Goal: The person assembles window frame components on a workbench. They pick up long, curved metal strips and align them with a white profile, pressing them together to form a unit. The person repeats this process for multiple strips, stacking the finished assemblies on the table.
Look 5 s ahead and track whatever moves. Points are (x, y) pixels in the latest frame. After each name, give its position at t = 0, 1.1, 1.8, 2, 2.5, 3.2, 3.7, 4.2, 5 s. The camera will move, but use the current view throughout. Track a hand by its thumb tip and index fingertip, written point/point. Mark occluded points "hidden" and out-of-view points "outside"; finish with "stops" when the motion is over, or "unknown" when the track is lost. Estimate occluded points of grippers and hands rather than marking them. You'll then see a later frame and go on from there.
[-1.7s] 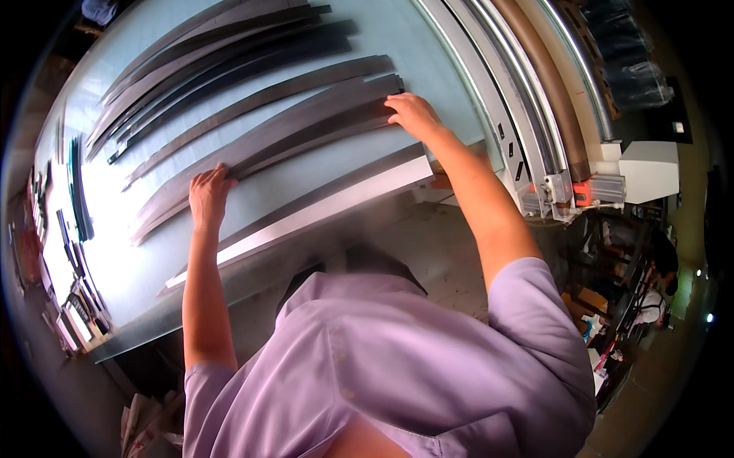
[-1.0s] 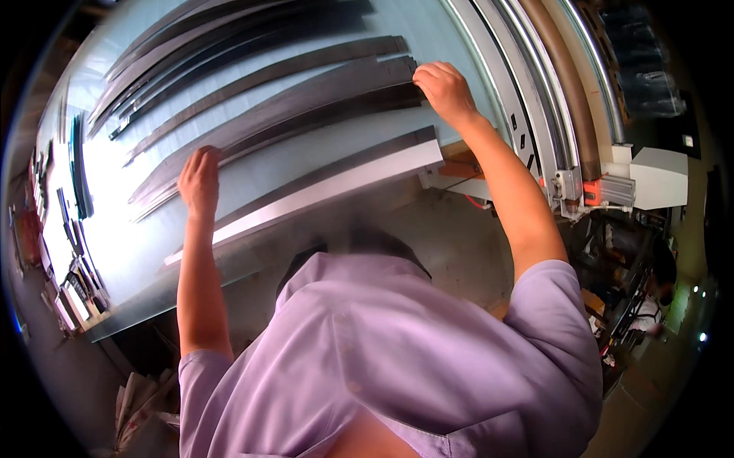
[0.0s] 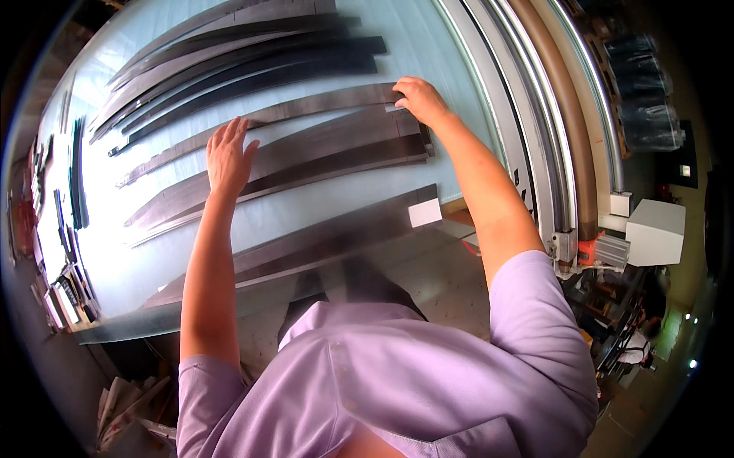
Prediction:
narrow white-backed strip: (258, 117) (253, 88) (263, 239) (261, 247) (278, 259) (278, 257) (288, 248) stops
left hand: (250, 142)/(243, 121) (219, 130)/(217, 128) (370, 263)/(371, 229) (367, 261)/(369, 231) (376, 238)/(373, 215) (377, 240)/(375, 217) (287, 258)/(270, 256) (273, 261)/(257, 266) (274, 261)/(259, 263)
right hand: (398, 97)/(399, 93) (410, 53)/(408, 45) (400, 232)/(396, 230) (405, 230)/(401, 224) (408, 213)/(402, 201) (405, 218)/(402, 202) (406, 217)/(403, 201) (411, 217)/(407, 200) (414, 215)/(410, 198)

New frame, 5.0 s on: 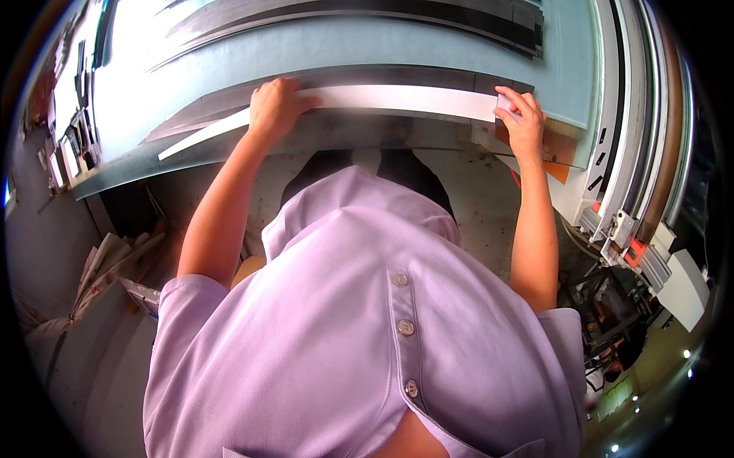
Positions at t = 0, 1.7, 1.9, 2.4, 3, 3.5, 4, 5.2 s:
narrow white-backed strip: (330, 97) (317, 96) (314, 94) (325, 106) (325, 106) (325, 106) (364, 77) (359, 74)
left hand: (316, 101)/(296, 102) (182, 121)/(172, 128) (177, 122)/(157, 126) (211, 72)/(192, 58) (155, 107)/(136, 104) (161, 94)/(144, 91) (294, 104)/(294, 58) (301, 99)/(312, 62)
right hand: (495, 111)/(499, 90) (415, 106)/(438, 108) (413, 105)/(435, 108) (280, 77)/(283, 51) (478, 75)/(520, 62) (473, 68)/(513, 58) (523, 90)/(536, 101) (438, 109)/(442, 68)

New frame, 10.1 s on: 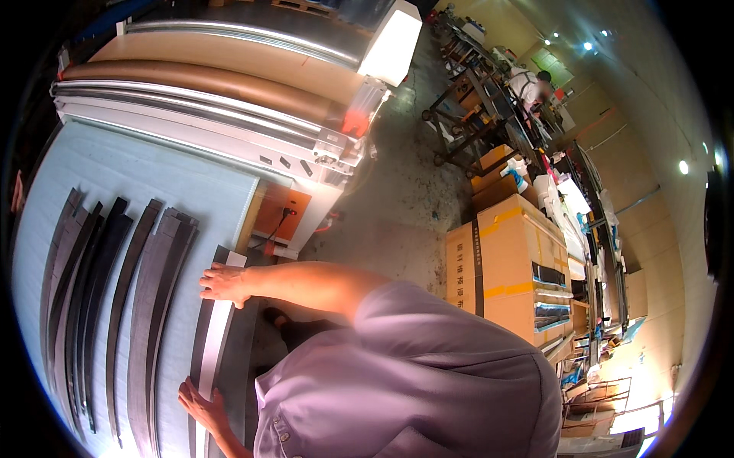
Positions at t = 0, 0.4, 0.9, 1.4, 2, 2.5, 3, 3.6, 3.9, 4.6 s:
wide dark tapered strip: hidden hidden hidden hidden (153, 331) (153, 331) (153, 331) (156, 325) (151, 307) (187, 340)
left hand: (213, 395)/(186, 378) (212, 397)/(185, 378) (214, 397)/(181, 379) (213, 395)/(185, 379) (214, 395)/(187, 379) (210, 373)/(182, 355) (202, 369)/(174, 358) (156, 376)/(136, 367) (155, 373)/(136, 364) (187, 418)/(172, 404)
right hand: (239, 304)/(211, 293) (239, 305)/(210, 294) (217, 293)/(199, 266) (215, 267)/(223, 250) (236, 316)/(204, 305) (224, 297)/(197, 275) (194, 258)/(182, 253) (185, 271)/(177, 263) (163, 255)/(168, 253) (205, 291)/(210, 287)

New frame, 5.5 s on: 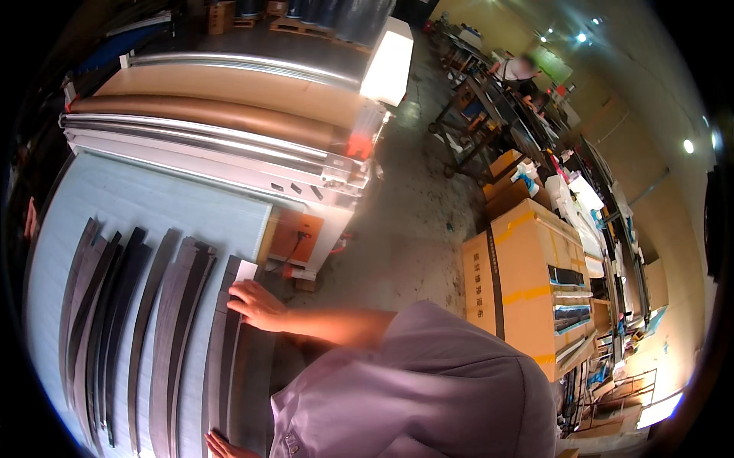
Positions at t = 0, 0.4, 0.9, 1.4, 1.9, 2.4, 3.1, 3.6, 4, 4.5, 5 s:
wide dark tapered strip: (227, 372) (229, 373) (230, 372) (230, 373) (232, 372) (230, 391) stops
narrow white-backed strip: (139, 326) (139, 326) (139, 326) (139, 326) (139, 326) (139, 326) (134, 346) (131, 345) (124, 343) (127, 347) (110, 337)
left hand: (227, 442)/(210, 431) (232, 441)/(216, 429) (233, 434)/(211, 424) (232, 435)/(205, 424) (230, 432)/(203, 423) (201, 410)/(173, 402) (154, 374)/(134, 370) (153, 375)/(135, 371) (151, 374)/(133, 371) (143, 374)/(120, 373) (121, 402)/(114, 394)
right hand: (244, 321)/(230, 305) (254, 301)/(248, 296) (253, 304)/(248, 295) (248, 308)/(245, 299) (248, 310)/(242, 298) (221, 250)/(224, 249) (175, 238)/(173, 237) (168, 229)/(169, 230) (146, 218)/(145, 221) (124, 242)/(121, 243) (131, 276)/(136, 272)

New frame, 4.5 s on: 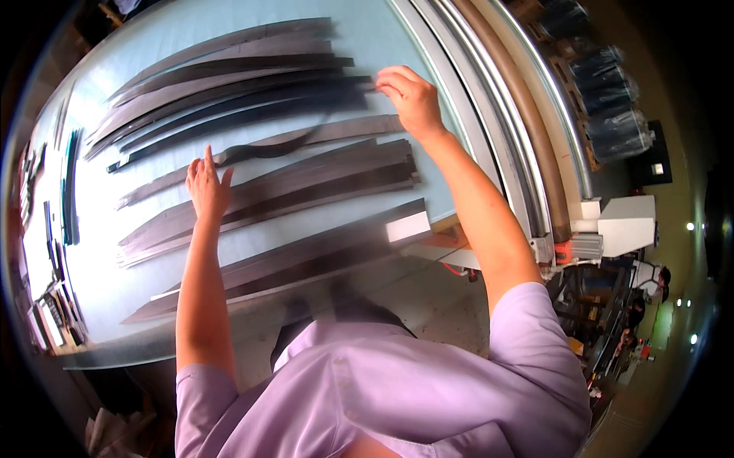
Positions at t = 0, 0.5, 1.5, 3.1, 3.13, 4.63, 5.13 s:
narrow white-backed strip: (264, 149) (258, 123) (187, 268) (241, 334) (241, 334) (239, 339) (233, 347)
left hand: (227, 169)/(208, 145) (173, 160)/(174, 147) (136, 247)/(133, 229) (313, 297)/(315, 270) (313, 297)/(316, 270) (318, 297)/(321, 272) (322, 294)/(322, 270)
right hand: (382, 87)/(380, 84) (392, 133)/(399, 136) (347, 255)/(351, 251) (340, 271)/(343, 269) (340, 271)/(343, 269) (349, 272)/(352, 270) (362, 266)/(365, 264)

